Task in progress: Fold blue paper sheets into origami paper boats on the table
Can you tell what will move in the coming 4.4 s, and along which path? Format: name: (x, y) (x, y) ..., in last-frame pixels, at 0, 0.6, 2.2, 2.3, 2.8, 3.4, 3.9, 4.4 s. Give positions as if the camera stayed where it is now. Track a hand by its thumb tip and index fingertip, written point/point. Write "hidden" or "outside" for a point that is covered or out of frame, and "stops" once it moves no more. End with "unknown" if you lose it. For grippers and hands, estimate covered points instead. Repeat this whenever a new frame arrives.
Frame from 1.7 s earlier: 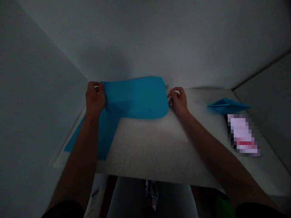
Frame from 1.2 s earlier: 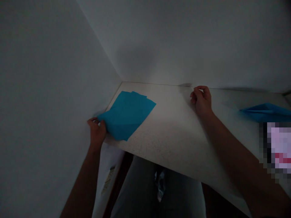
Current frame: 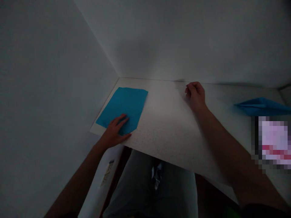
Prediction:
blue origami boat paper: (262, 107) (262, 107) (266, 106) (263, 103) (185, 85) (173, 98) (170, 97) (169, 97)
left hand: (129, 133)/(128, 118) (122, 128)/(128, 122) (245, 105)/(244, 105) (247, 98)/(247, 98) (173, 91)/(176, 84) (173, 93)/(173, 90) (166, 86)/(164, 90) (158, 83)/(156, 88)
right hand: (187, 82)/(188, 87) (187, 83)/(190, 86) (180, 84)/(180, 87) (179, 84)/(180, 87) (202, 79)/(188, 80) (176, 95)/(171, 88) (175, 96)/(174, 84) (179, 94)/(178, 88)

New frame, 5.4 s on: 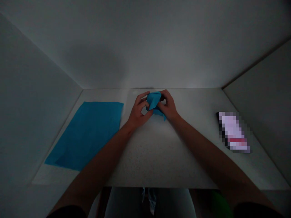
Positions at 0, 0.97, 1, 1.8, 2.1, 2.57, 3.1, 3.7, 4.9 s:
blue origami boat paper: (155, 103) (154, 104) (154, 104) (147, 97) (123, 105) (97, 131) (96, 130) (95, 132) (103, 133)
left hand: (152, 109)/(148, 111) (138, 94)/(136, 100) (138, 94)/(136, 100) (129, 88)/(123, 92) (93, 99)/(87, 102) (85, 153)/(52, 152) (104, 142)/(94, 130) (96, 162)/(101, 149) (109, 117)/(103, 109)
right hand: (154, 100)/(156, 98) (173, 86)/(174, 91) (173, 86)/(174, 91) (173, 86)/(172, 91) (167, 87)/(169, 89) (163, 86)/(165, 90) (163, 85)/(164, 91) (164, 86)/(164, 92) (163, 87)/(163, 94)

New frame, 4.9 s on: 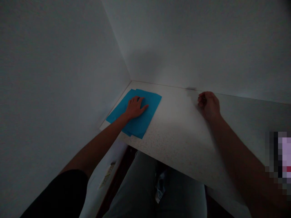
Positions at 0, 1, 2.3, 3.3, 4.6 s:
blue origami boat paper: (139, 115) (140, 113) (133, 107) (190, 100) (189, 102)
left hand: (147, 105)/(143, 98) (146, 100)/(143, 93) (127, 96)/(124, 92) (175, 80)/(172, 86) (172, 97)/(171, 95)
right hand: (204, 89)/(201, 96) (209, 101)/(206, 108) (211, 100)/(208, 105) unknown

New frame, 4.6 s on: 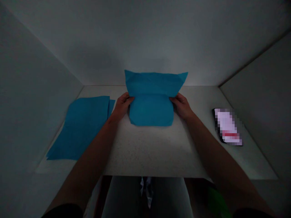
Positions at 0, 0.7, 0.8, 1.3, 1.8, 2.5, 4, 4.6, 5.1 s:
blue origami boat paper: (152, 99) (152, 108) (153, 103) (163, 110) (159, 107) (156, 113) (157, 114) (156, 111) (156, 110)
left hand: (135, 97)/(134, 96) (137, 97)/(131, 91) (134, 95)/(130, 92) (161, 129)/(162, 128) (163, 125)/(161, 113) (156, 115)/(154, 109) (152, 125)/(155, 113) (151, 118)/(152, 112) (149, 114)/(150, 110)
right hand: (169, 98)/(167, 96) (169, 96)/(171, 92) (175, 92)/(176, 89) (187, 88)/(179, 93) (170, 95)/(170, 100) (169, 95)/(170, 99) (159, 122)/(156, 112) (163, 120)/(159, 115) (166, 115)/(161, 110)

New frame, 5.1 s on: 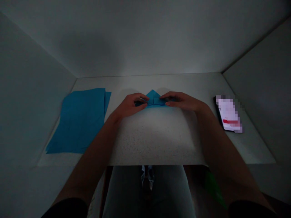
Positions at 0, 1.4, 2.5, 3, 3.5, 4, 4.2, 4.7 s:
blue origami boat paper: (154, 100) (155, 103) (163, 98) (160, 101) (160, 100) (159, 99) (159, 99) (161, 94)
left hand: (147, 105)/(148, 101) (146, 107)/(140, 98) (148, 106)/(150, 105) (148, 110)/(147, 109) (146, 108)/(142, 100) stops
right hand: (165, 105)/(159, 100) (164, 100)/(167, 99) (174, 89)/(171, 86) (172, 93)/(168, 92) (172, 90)/(172, 89) (170, 90)/(170, 90) (170, 87)/(170, 88) (171, 83)/(176, 84)

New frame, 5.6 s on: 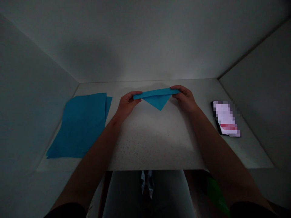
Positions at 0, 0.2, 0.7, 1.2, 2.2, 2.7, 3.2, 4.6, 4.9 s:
blue origami boat paper: (158, 97) (158, 95) (153, 90) (153, 90) (158, 97) (151, 102) (153, 103) (157, 101) (154, 100)
left hand: (140, 100)/(141, 93) (141, 97)/(140, 95) (143, 99)/(138, 96) (143, 99)/(139, 97) (143, 102)/(142, 102) (148, 109)/(145, 94) (145, 106)/(146, 105) (151, 109)/(149, 96) (150, 108)/(147, 95)
right hand: (173, 94)/(171, 90) (170, 94)/(171, 92) (168, 92)/(169, 90) (167, 95)/(169, 90) (170, 91)/(172, 91) (157, 105)/(154, 103) (159, 106)/(157, 105) (164, 94)/(164, 94) (159, 102)/(159, 92)

